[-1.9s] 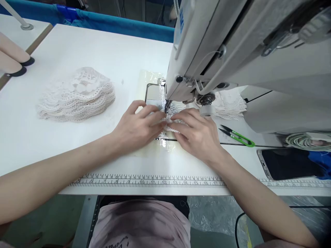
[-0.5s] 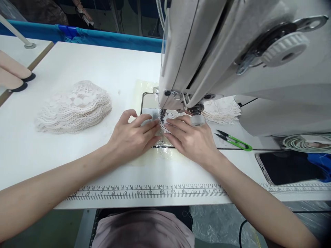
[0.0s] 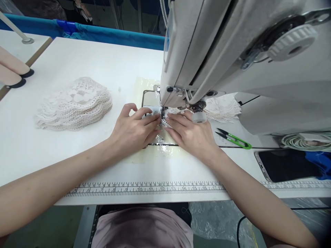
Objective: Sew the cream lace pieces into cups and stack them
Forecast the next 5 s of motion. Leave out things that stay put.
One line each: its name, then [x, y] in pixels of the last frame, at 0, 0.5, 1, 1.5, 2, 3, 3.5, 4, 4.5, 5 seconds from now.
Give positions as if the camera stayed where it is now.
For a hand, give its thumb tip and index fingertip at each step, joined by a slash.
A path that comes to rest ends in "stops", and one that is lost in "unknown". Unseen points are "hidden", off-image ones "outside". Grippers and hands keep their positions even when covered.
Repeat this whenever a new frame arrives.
cream lace cup piece: [169, 116] [167, 116] [170, 126] [154, 132] [147, 111] [150, 111] [153, 113] [150, 114] [148, 111] [148, 109]
left hand: [159, 126]/[164, 120] [160, 125]/[163, 118] [161, 133]/[156, 129] [140, 112]/[145, 107] [161, 139]/[164, 128] [155, 131]/[157, 129] [160, 120]/[162, 121] [156, 136]/[164, 132] [156, 133]/[165, 130] [158, 137]/[165, 128]
right hand: [168, 127]/[166, 119] [169, 126]/[166, 117] [181, 118]/[174, 116] [189, 128]/[171, 127] [175, 131]/[165, 132] [170, 127]/[163, 127] [168, 120]/[164, 120] [170, 132]/[165, 136] [169, 132]/[164, 133] [169, 129]/[164, 127]

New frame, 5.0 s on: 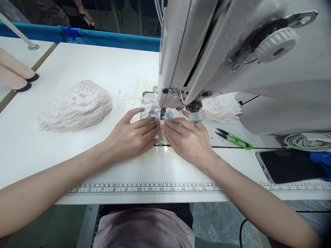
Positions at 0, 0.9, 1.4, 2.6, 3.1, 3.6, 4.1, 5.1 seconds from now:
cream lace cup piece: [146, 110] [144, 105] [142, 100] [61, 140] [79, 104] [77, 101] stops
cream lace cup piece: [221, 106] [221, 106] [221, 106] [221, 106] [221, 106] [221, 106] [202, 103] [148, 176]
left hand: [157, 138]/[164, 128] [157, 134]/[162, 126] [155, 124]/[161, 117] [20, 113]/[38, 128] [63, 86]/[73, 90] [100, 125]/[105, 119] [155, 147]/[159, 146] [152, 146]/[147, 157]
right hand: [168, 130]/[163, 127] [169, 126]/[166, 123] [171, 126]/[167, 121] [83, 121]/[94, 119] [103, 89]/[102, 88] [182, 132]/[171, 131] [209, 104]/[204, 102] [179, 193]/[176, 191]

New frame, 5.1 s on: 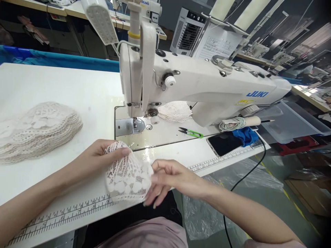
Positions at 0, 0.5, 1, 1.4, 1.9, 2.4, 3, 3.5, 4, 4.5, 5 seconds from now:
cream lace cup piece: [128, 176] [123, 171] [125, 164] [126, 163] [126, 161] [127, 169] [138, 153] [138, 150] [137, 149] [136, 146] [138, 145]
left hand: [128, 150]/[126, 162] [130, 148]/[122, 158] [126, 144]/[128, 142] [126, 144]/[128, 143] [131, 150]/[133, 141] [131, 148]/[134, 150] [134, 148]/[138, 140] [135, 147]/[139, 139] [134, 145]/[139, 135] [135, 142]/[138, 133] [136, 141]/[138, 133]
right hand: [152, 176]/[153, 180] [131, 158]/[132, 149] [137, 144]/[134, 140] [139, 145]/[134, 143] [142, 149]/[137, 154] [141, 145]/[140, 149] [139, 130]/[138, 131] [147, 127]/[147, 122] [141, 137]/[139, 132] [142, 133]/[141, 128] [143, 133]/[142, 127]

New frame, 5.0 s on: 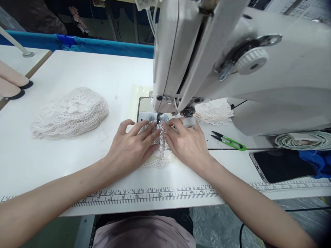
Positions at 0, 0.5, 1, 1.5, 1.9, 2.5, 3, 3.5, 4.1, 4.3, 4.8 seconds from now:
cream lace cup piece: [159, 145] [159, 140] [156, 136] [160, 129] [162, 128] [159, 134] [159, 130] [159, 126] stops
left hand: [157, 141]/[161, 131] [157, 138]/[160, 128] [146, 155]/[145, 157] [154, 135]/[156, 133] [159, 133]/[143, 141] [152, 146]/[161, 140] [153, 141]/[161, 135] [152, 133]/[160, 128] [157, 127]/[157, 135] [154, 138]/[159, 136] [150, 143]/[161, 136]
right hand: [167, 131]/[165, 124] [167, 130]/[166, 124] [171, 147]/[170, 152] [172, 132]/[164, 130] [173, 129]/[162, 127] [169, 143]/[163, 146] [169, 137]/[163, 140] [169, 130]/[163, 132] [163, 129]/[161, 130] [165, 134]/[161, 136] [167, 134]/[161, 137]

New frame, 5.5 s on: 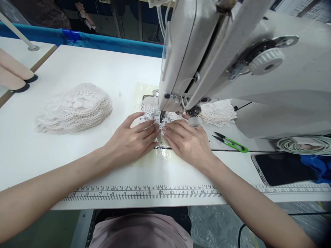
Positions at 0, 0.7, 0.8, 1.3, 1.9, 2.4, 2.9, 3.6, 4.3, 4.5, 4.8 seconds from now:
cream lace cup piece: [159, 118] [158, 115] [157, 113] [155, 109] [155, 105] [155, 103] [156, 112] [162, 142] [163, 142] [164, 142] [165, 139]
left hand: [156, 141]/[163, 132] [157, 136]/[163, 130] [157, 135]/[163, 129] [158, 132]/[162, 125] [159, 132]/[162, 122] [158, 131]/[162, 121] [155, 131]/[155, 119] [159, 139]/[165, 129] [164, 139]/[166, 128] stops
right hand: [167, 134]/[164, 132] [168, 132]/[164, 126] [168, 131]/[164, 125] [166, 130]/[165, 120] [167, 129]/[166, 119] [166, 129]/[166, 123] [175, 126]/[169, 124] [173, 130]/[168, 127] [168, 129]/[167, 124] stops

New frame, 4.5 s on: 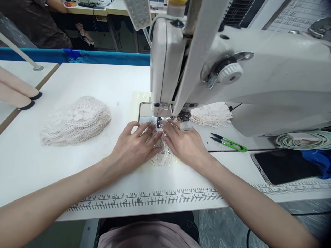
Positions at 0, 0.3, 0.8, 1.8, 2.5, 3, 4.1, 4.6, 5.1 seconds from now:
cream lace cup piece: [162, 147] [162, 144] [158, 137] [160, 140] [160, 136] [159, 133] [156, 123] [153, 118] [150, 113]
left hand: [162, 144]/[163, 132] [161, 144]/[163, 134] [152, 145]/[155, 143] [152, 146]/[160, 137] [151, 141]/[161, 134] [152, 141]/[160, 136] [153, 143]/[159, 135] [155, 141]/[158, 132] [156, 138]/[157, 125]
right hand: [165, 134]/[164, 128] [166, 135]/[163, 130] [161, 149]/[161, 140] [172, 144]/[162, 144] [175, 139]/[162, 140] [169, 138]/[161, 139] [169, 139]/[160, 137] [172, 134]/[161, 132] [173, 132]/[165, 128]

